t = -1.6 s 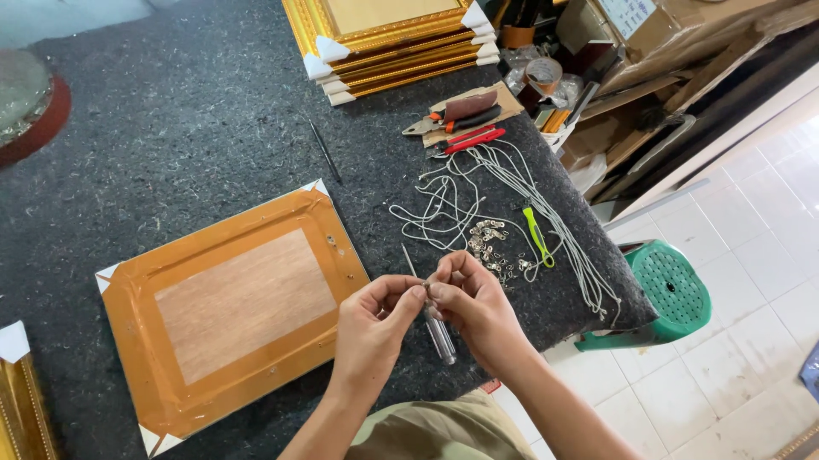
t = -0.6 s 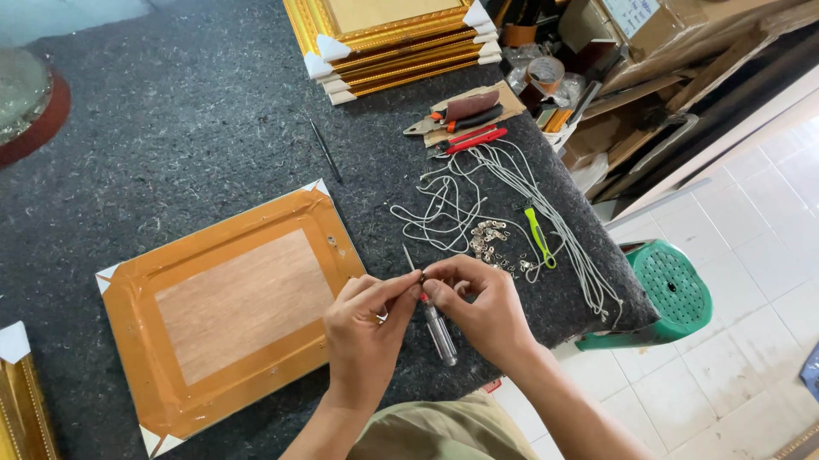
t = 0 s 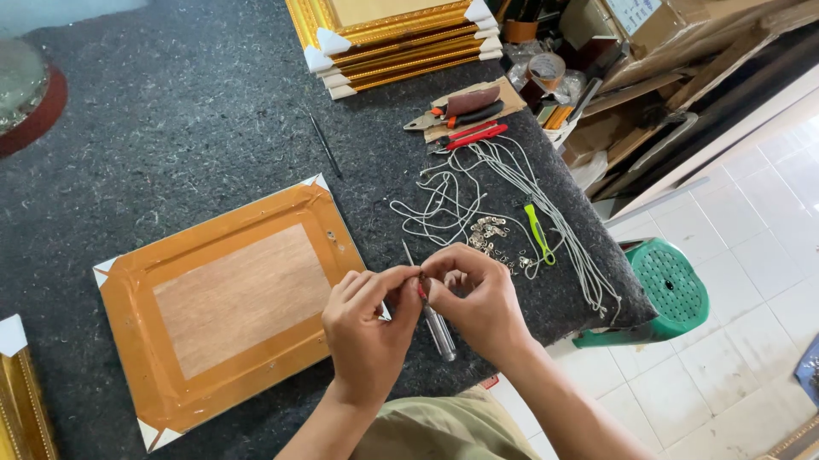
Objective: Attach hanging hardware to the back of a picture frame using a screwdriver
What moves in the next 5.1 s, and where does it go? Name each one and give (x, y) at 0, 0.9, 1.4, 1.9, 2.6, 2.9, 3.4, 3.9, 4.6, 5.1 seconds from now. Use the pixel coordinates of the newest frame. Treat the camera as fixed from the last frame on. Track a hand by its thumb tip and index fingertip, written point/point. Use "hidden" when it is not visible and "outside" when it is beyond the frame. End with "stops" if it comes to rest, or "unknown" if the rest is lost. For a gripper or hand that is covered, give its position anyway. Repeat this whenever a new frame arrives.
small metal hanger with screw: (422, 273) (422, 282) (425, 296) (433, 288) (435, 287) (438, 286) (436, 287) (432, 280) (420, 292) (441, 300)
left hand: (411, 277)/(418, 277) (410, 277)/(405, 295) (419, 284)/(420, 294) (428, 288)/(430, 304) (429, 287)/(431, 293) (437, 298)/(430, 293) (428, 284)/(432, 298) (427, 286)/(432, 282) (418, 295)/(417, 293) (440, 306)/(445, 294)
right hand: (430, 284)/(423, 280) (423, 284)/(423, 276) (425, 300)/(428, 290) (431, 302)/(438, 285) (437, 292)/(437, 290) (442, 290)/(445, 292) (438, 294)/(445, 295) (437, 287)/(450, 296) (532, 249)/(522, 245) (512, 277)/(512, 268)

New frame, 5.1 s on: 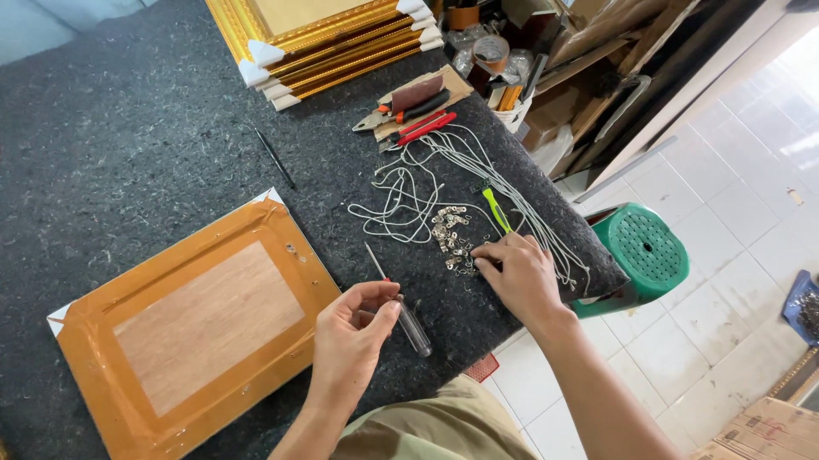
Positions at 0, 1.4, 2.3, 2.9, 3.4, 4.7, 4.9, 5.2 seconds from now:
screwdriver with clear and red handle: (399, 300) (399, 300) (399, 300) (399, 300) (399, 300) (341, 306) stops
small metal hanger with screw: (398, 298) (360, 289) (360, 283) (361, 282) (361, 282) (309, 280) stops
left hand: (397, 303)/(402, 291) (354, 295)/(355, 291) (357, 291)/(359, 290) (360, 293)/(357, 293) (355, 294)/(356, 297) (302, 281)/(305, 281) stops
right hand: (476, 263)/(476, 255) (371, 299)/(367, 290) (369, 290)/(368, 282) (370, 274)/(373, 293) (374, 279)/(374, 296) (363, 326)/(337, 300) stops

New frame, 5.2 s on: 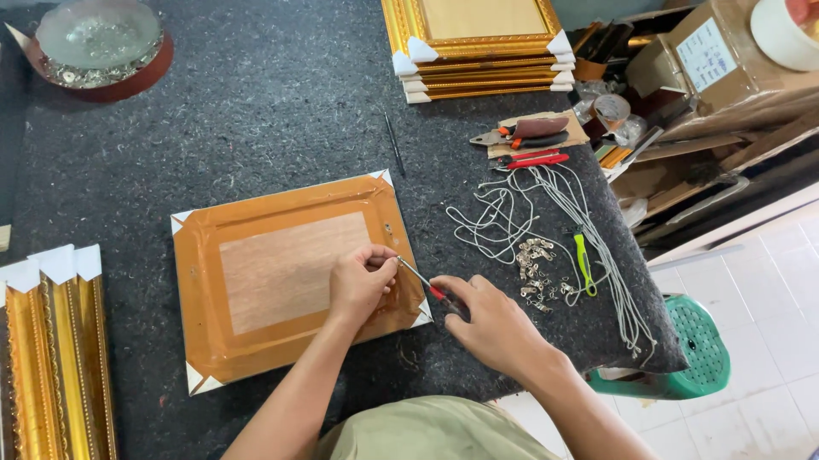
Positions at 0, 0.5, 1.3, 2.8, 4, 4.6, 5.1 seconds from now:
screwdriver with clear and red handle: (438, 294) (436, 269) (405, 246) (412, 252) (400, 254) (401, 257) (403, 262)
right hand: (451, 318)/(432, 284) (452, 280)/(445, 247) (413, 239)/(402, 220) (416, 229)/(460, 222) (412, 232)/(439, 232) (412, 235)/(430, 241) (423, 246)/(424, 252)

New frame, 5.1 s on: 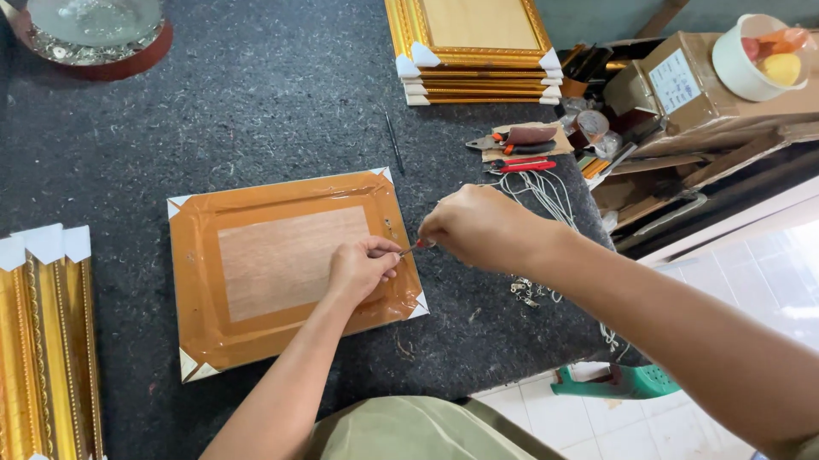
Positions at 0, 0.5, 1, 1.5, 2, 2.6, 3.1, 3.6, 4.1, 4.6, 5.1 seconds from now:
screwdriver with clear and red handle: (421, 244) (422, 244) (427, 235) (431, 234) (434, 232) (436, 234) (428, 238) (428, 239) (424, 233) stops
right hand: (432, 234)/(432, 240) (452, 237)/(433, 235) (453, 233)/(439, 226) (438, 221)/(449, 205) (436, 212)/(454, 212) (444, 214)/(454, 218) (445, 218)/(441, 219) (456, 225)/(439, 234) (467, 225)/(443, 220) (442, 218)/(445, 207) (440, 208)/(461, 202)

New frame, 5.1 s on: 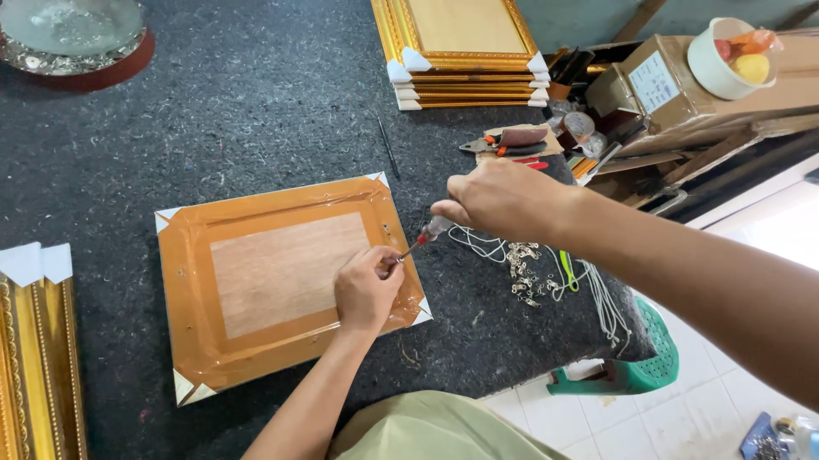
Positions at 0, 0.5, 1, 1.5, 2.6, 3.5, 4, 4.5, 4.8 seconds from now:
right hand: (441, 210)/(462, 204) (447, 236)/(461, 217) (468, 223)/(448, 206) (432, 202)/(458, 207) (440, 227)/(453, 213) (460, 217)/(447, 207) (455, 229)/(461, 210) (436, 210)/(463, 219) (461, 227)/(434, 228)

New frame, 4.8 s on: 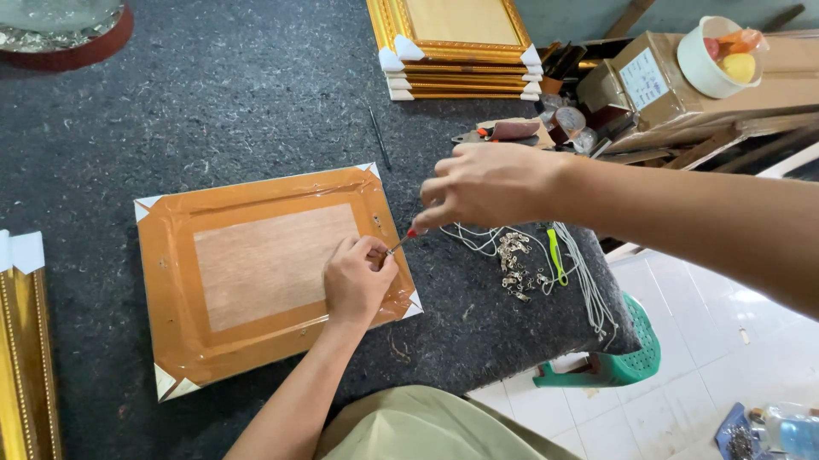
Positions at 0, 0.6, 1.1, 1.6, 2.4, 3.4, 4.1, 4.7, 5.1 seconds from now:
right hand: (456, 217)/(429, 218) (446, 210)/(424, 208) (420, 201)/(433, 212) (431, 206)/(425, 213) (424, 200)/(426, 209) (453, 213)/(431, 221) (458, 212)/(426, 216) (451, 213)/(430, 203) (416, 223)/(418, 225)

